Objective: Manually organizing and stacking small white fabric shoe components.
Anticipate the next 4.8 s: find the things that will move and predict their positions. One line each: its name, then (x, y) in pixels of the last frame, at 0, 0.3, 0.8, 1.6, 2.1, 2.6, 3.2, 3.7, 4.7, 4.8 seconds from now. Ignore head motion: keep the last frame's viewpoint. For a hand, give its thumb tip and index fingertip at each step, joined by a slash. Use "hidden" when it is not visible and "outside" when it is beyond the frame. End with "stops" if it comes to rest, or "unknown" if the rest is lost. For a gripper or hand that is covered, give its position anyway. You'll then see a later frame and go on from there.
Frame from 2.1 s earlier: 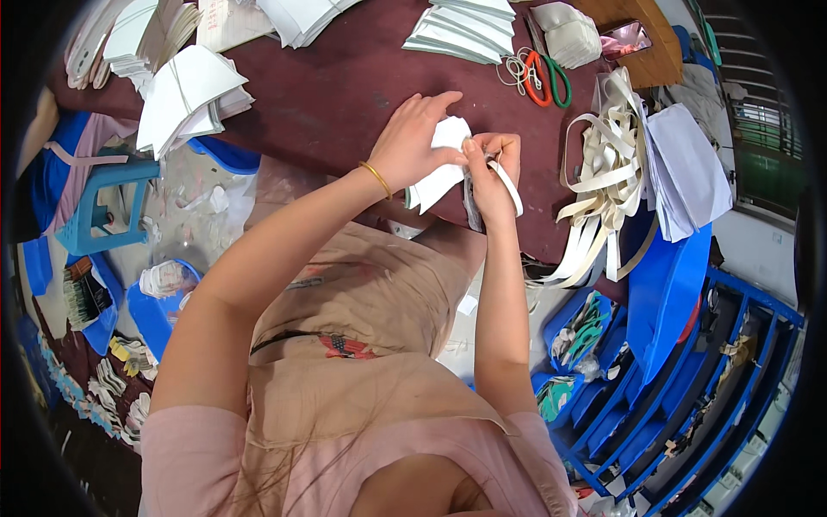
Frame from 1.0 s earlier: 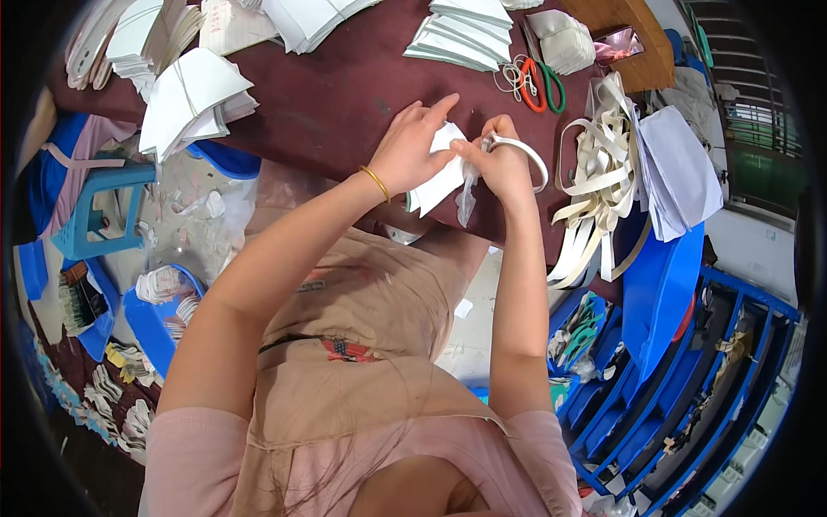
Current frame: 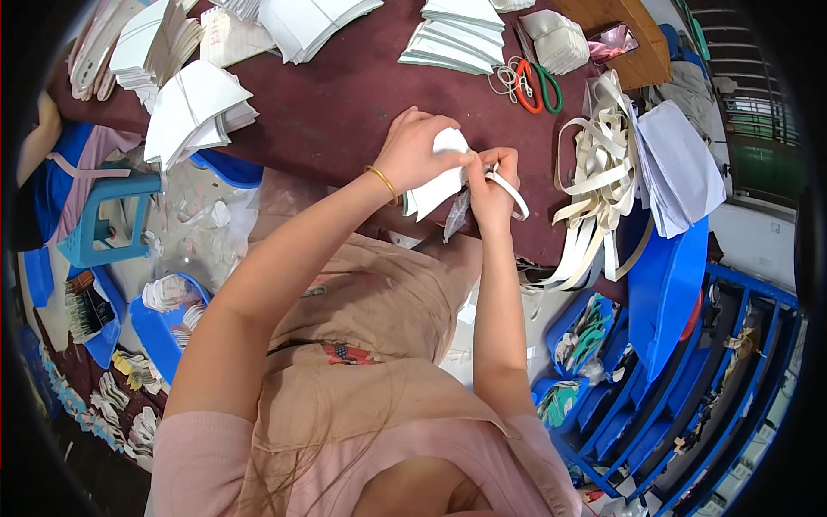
white tape roll: (509, 195) (500, 209) (553, 281) (515, 187) (506, 190) (504, 207) (518, 198) (519, 192) (519, 200) (513, 195)
left hand: (453, 153)/(453, 124) (454, 152)/(446, 137) (449, 146)/(443, 128) (456, 155)/(453, 142) stops
right hand: (472, 154)/(486, 161) (468, 167)/(482, 173) (536, 232)/(543, 246) (475, 157)/(493, 152) (474, 156)/(491, 153) (475, 165)/(496, 173) (471, 161)/(495, 165) (472, 151)/(496, 157) (479, 153)/(498, 171) (472, 154)/(494, 168)

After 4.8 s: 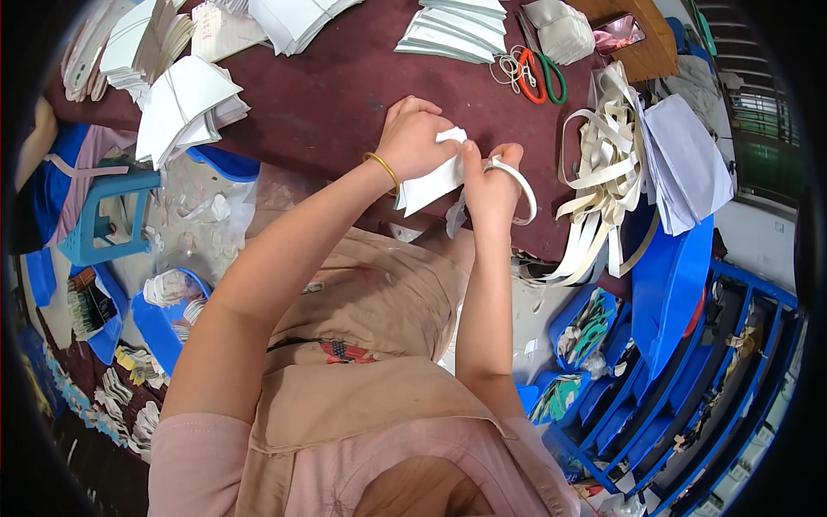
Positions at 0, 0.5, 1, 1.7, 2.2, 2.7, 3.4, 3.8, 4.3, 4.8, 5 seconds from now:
white tape roll: (516, 189) (515, 224) (519, 221) (520, 215) (522, 238) (516, 262) (501, 227) (502, 233) (491, 275) (484, 276) (482, 264)
stack of white fabric pieces with green backing: (432, 172) (439, 174) (437, 172) (435, 176) (437, 176) (437, 176) (437, 174) (439, 177) (440, 171) (435, 152) (448, 153)
left hand: (455, 146)/(449, 133) (456, 149)/(451, 137) (454, 147)/(449, 133) (457, 157)/(452, 140) (459, 162)/(453, 143) (460, 161)/(454, 144) (459, 159)/(450, 140) (458, 159)/(451, 141) (454, 163)/(452, 136) (434, 191)/(436, 173) (435, 170)/(433, 165)
right hand: (473, 146)/(495, 160) (477, 187)/(495, 192) (475, 185)/(492, 191) (472, 190)/(494, 199) (472, 216)/(495, 225) (465, 253)/(486, 257) (455, 193)/(471, 201) (462, 205)/(478, 208) (446, 243)/(466, 256) (437, 240)/(457, 255) (434, 225)/(452, 241)

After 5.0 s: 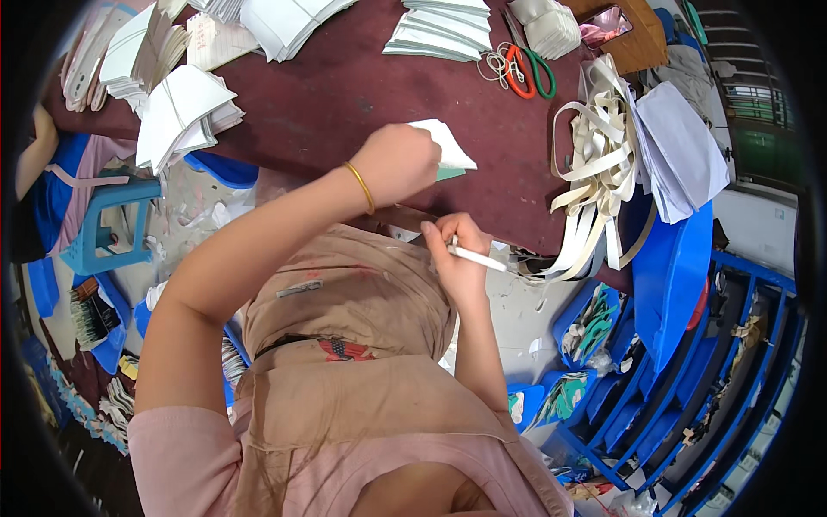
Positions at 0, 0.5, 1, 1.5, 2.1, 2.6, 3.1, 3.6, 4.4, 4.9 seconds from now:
white tape roll: (477, 258) (479, 201) (479, 199) (493, 242) (471, 279) (524, 244) (516, 231) (503, 258) (512, 231) (496, 243)
stack of white fabric pieces with green backing: (438, 150) (429, 149) (373, 36) (324, 108) stops
stack of white fabric pieces with green backing: hidden (410, 180) (423, 153) (431, 166) (454, 182) (451, 217) (447, 218) (443, 210) (453, 206) (454, 190)
left hand: (426, 167)/(424, 163) (422, 155)/(427, 149) (360, 53)/(361, 49) (409, 145)/(410, 123) (442, 177)/(442, 170) (443, 200)/(447, 183) (450, 198)/(451, 183) (446, 182)/(455, 184) (448, 187)/(457, 190) (442, 178)/(452, 175)
right hand: (428, 222)/(447, 237) (428, 165)/(446, 172) (430, 167)/(451, 172) (443, 199)/(462, 212) (429, 243)/(444, 240) (484, 197)/(483, 178) (477, 186)/(488, 162) (466, 207)/(464, 191) (469, 197)/(470, 185) (460, 199)/(461, 187)

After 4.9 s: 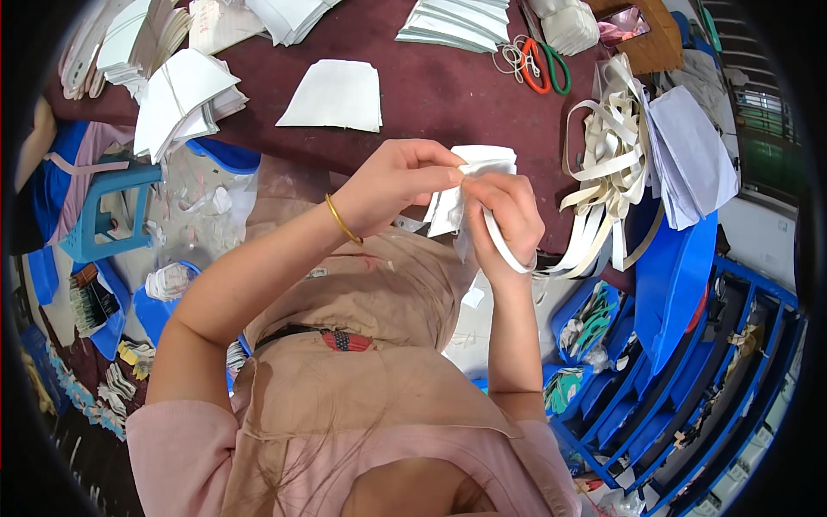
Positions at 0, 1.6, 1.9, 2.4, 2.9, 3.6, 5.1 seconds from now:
white tape roll: (507, 244) (490, 191) (490, 197) (493, 190) (479, 207) (477, 250) (493, 193)
stack of white fabric pieces with green backing: (465, 187) (445, 151) (446, 154) (443, 159) (452, 151) (459, 157) (460, 152)
left hand: (454, 175)/(464, 171) (454, 122)/(458, 119) (455, 126)/(456, 123) (452, 123)/(458, 123) (457, 129)/(458, 127) (462, 135)/(462, 130) (464, 137)/(463, 130)
right hand: (472, 196)/(473, 185) (457, 139)/(467, 143) (457, 149)/(469, 155) (454, 140)/(469, 143) (450, 154)/(464, 157) (456, 197)/(473, 206) (430, 190)/(453, 197)

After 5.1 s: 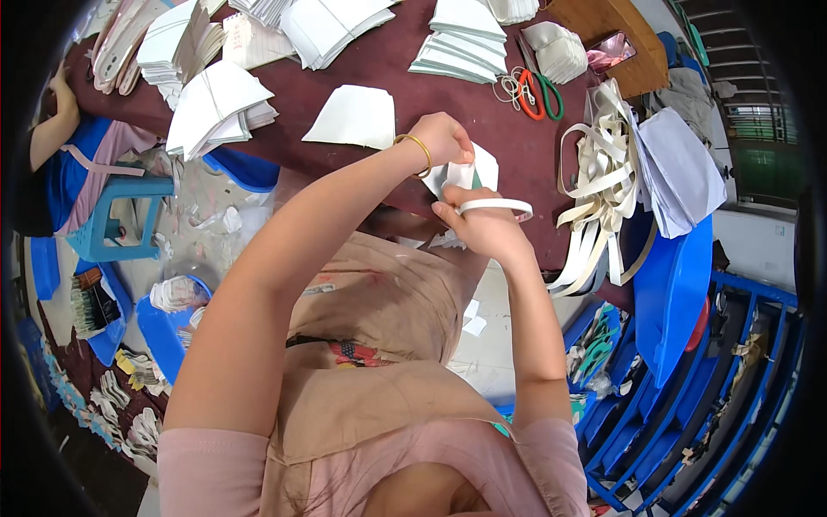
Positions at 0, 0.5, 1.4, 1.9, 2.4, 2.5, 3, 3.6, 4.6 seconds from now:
white tape roll: (495, 208) (505, 247) (494, 235) (498, 244) (510, 268) (511, 273) (518, 297) (519, 338) (488, 355)
stack of white fabric pieces with green backing: (464, 174) (464, 188) (465, 180) (464, 184) (464, 194) (465, 196) (465, 201) (463, 202) (505, 173)
left hand: (467, 160)/(467, 154) (469, 163)/(469, 159) (469, 168)/(470, 150) (467, 170)/(469, 150) (468, 179)/(473, 159) (468, 180)/(473, 159) (470, 181)/(474, 160) (469, 179)/(472, 159) (505, 84)/(501, 45)
right hand: (438, 206)/(458, 213) (449, 238)/(470, 244) (470, 199)/(472, 196) (471, 207)/(479, 210) (477, 225)/(494, 236) (478, 231)/(495, 242) (486, 259)/(503, 270) (490, 303)/(504, 313) (456, 330)/(469, 332)

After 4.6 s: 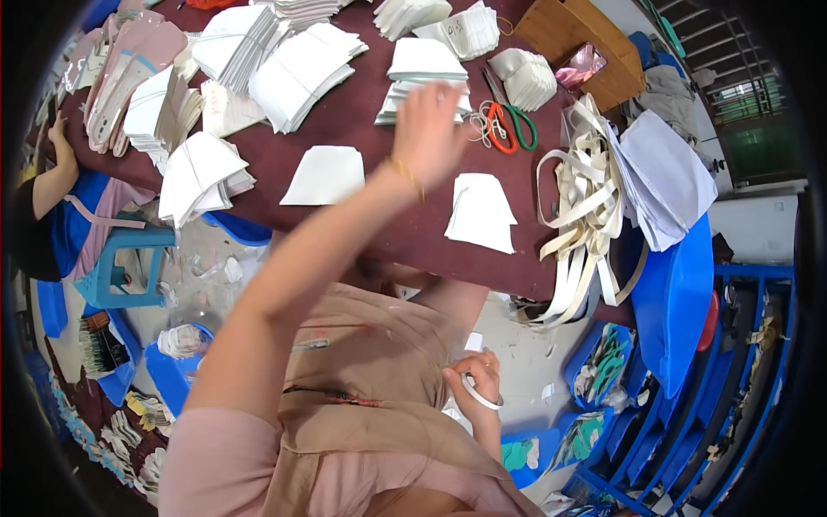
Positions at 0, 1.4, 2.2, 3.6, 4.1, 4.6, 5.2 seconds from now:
white tape roll: (481, 392) (448, 308) (476, 294) (409, 346) (409, 351) (382, 360) (437, 295)
white fabric shoe pieces: hidden (433, 81) (413, 293) (335, 335) (340, 336) (334, 300) (391, 253)
green-backed fabric piece: hidden (435, 123) (416, 126) stops
left hand: (468, 123)/(458, 83) (439, 82)/(428, 69) (411, 291)/(417, 273) (339, 305)/(340, 313) (343, 310)/(348, 318) (315, 283)/(320, 290) (360, 257)/(368, 254)
right hand: (447, 370)/(460, 371) (402, 279)/(416, 278) (431, 274)/(449, 233) (363, 332)/(363, 332) (365, 349)/(364, 346) (338, 359)/(324, 354) (375, 264)/(407, 273)

